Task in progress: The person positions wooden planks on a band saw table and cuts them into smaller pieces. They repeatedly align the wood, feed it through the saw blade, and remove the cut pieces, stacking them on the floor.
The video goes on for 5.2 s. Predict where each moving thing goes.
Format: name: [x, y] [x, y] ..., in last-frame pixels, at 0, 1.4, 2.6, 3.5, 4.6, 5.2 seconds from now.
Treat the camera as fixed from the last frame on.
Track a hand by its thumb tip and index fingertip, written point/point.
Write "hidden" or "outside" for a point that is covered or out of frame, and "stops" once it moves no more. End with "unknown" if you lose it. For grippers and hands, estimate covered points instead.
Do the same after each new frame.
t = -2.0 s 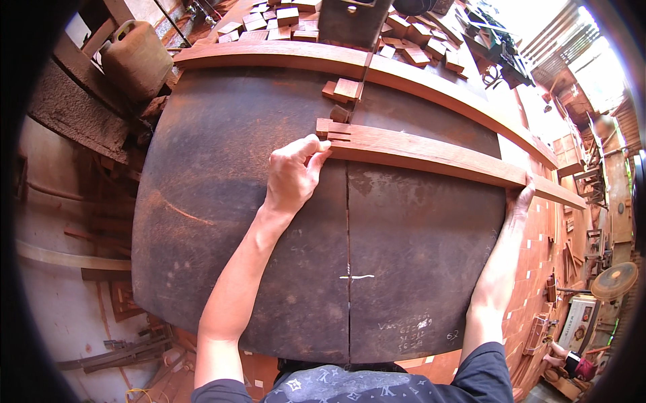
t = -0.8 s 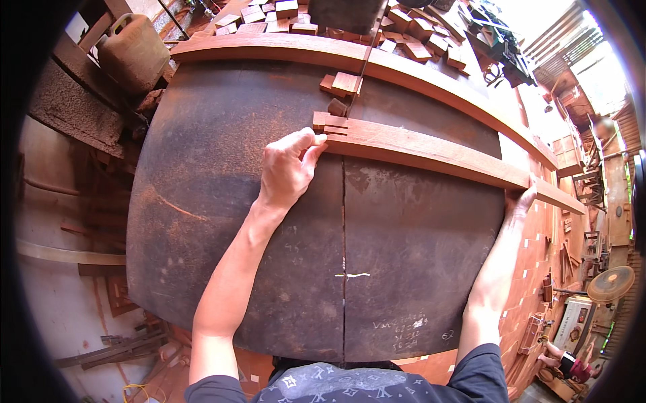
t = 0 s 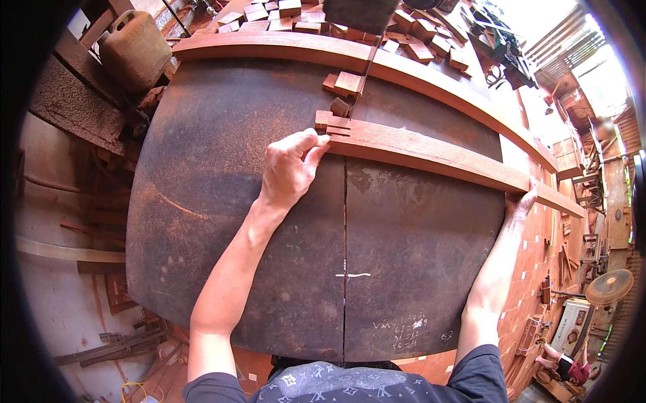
long reddish wooden plank with slotted end: [454, 160] [455, 159] [454, 157] [465, 163] [466, 157] [468, 152]
left hand: [324, 143]/[319, 144] [328, 140]/[319, 138] [327, 134]/[321, 135] [362, 168]/[351, 170] [439, 163]/[434, 132] [440, 159]/[434, 129]

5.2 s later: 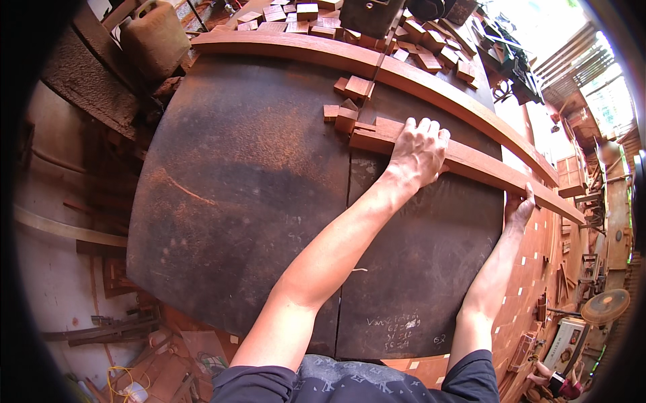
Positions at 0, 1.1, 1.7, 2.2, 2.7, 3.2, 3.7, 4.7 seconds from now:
long reddish wooden plank with slotted end: [470, 162] [470, 161] [470, 160] [471, 161] [471, 160] [471, 160] [473, 171] [492, 199]
left hand: [443, 165]/[439, 136] [443, 163]/[439, 135] [443, 164]/[438, 135] [442, 163]/[438, 135] [442, 162]/[436, 135] [442, 160]/[437, 133] [441, 176]/[437, 146] [474, 202]/[475, 169]
right hand: [529, 184]/[524, 178] [529, 183]/[524, 176] [529, 183]/[524, 176] [529, 183]/[524, 176] [529, 183]/[523, 176] [529, 183]/[524, 176] [529, 184]/[522, 179] [511, 194]/[502, 191]

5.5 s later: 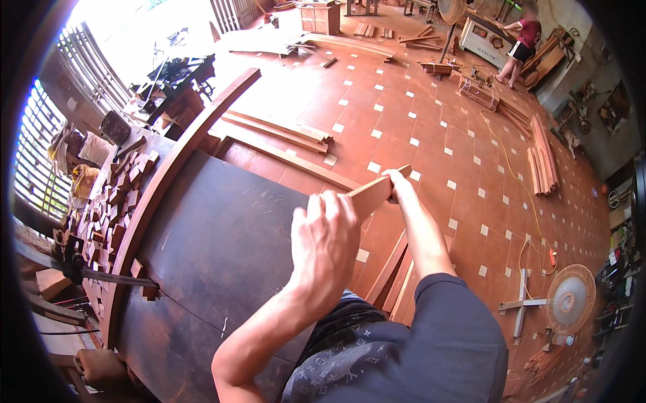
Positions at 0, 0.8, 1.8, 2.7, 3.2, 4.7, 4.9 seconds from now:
long reddish wooden plank with slotted end: [373, 193] [397, 238] [424, 220] [327, 213] [326, 220] [318, 183] [318, 183]
left hand: [337, 226]/[333, 205] [388, 313]/[371, 283] [357, 224]/[339, 231] [358, 226]/[341, 234] [355, 229]/[338, 234] [356, 230]/[342, 236] [367, 220]/[348, 228]
right hand: [382, 171]/[384, 176] [388, 235]/[378, 240] [421, 267]/[434, 271] [343, 253]/[354, 250] [356, 277]/[364, 285] [410, 223]/[409, 225] [406, 204]/[405, 207]

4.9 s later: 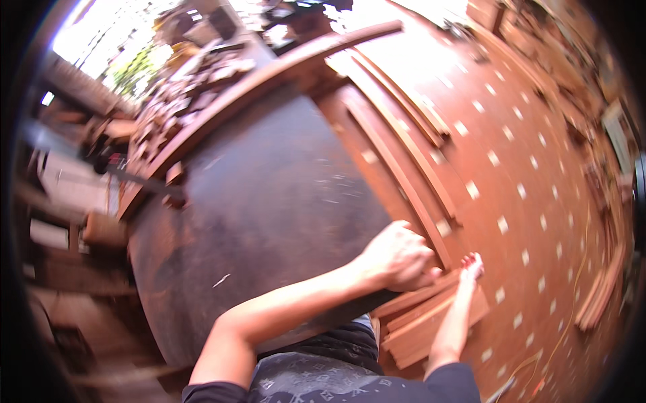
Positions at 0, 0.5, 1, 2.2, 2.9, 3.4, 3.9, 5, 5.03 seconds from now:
long reddish wooden plank with slotted end: [237, 96] [237, 96] [203, 137] [332, 44] [412, 184] [328, 242] [314, 241] [300, 219] [298, 219]
left hand: [427, 273]/[402, 267] [395, 299]/[388, 291] [181, 332]/[177, 331] [174, 328]/[167, 323] [179, 275]/[166, 266] [250, 289]/[226, 252] [245, 297]/[221, 277] [232, 271]/[214, 256] [228, 273]/[210, 258]
right hand: [474, 249]/[472, 251] [370, 112]/[375, 106] [213, 137]/[212, 108] [425, 65]/[420, 37] [519, 234]/[525, 214] [479, 207]/[477, 194] [448, 173]/[424, 153] [439, 143]/[427, 158] [426, 140]/[410, 158]

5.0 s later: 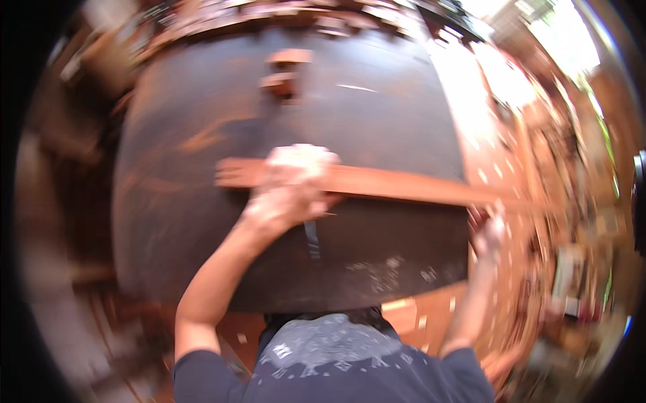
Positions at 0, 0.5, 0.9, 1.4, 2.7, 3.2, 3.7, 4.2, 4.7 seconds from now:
long reddish wooden plank with slotted end: [399, 185] [461, 192] [423, 145] [420, 120] [415, 110] stops
left hand: [333, 195]/[328, 168] [329, 187]/[326, 161] [371, 155]/[361, 128] [383, 127]/[373, 102] [382, 118]/[373, 95] stops
right hand: [506, 207]/[485, 205] [490, 189]/[478, 188] [497, 143]/[487, 142] [491, 117]/[478, 113] stops

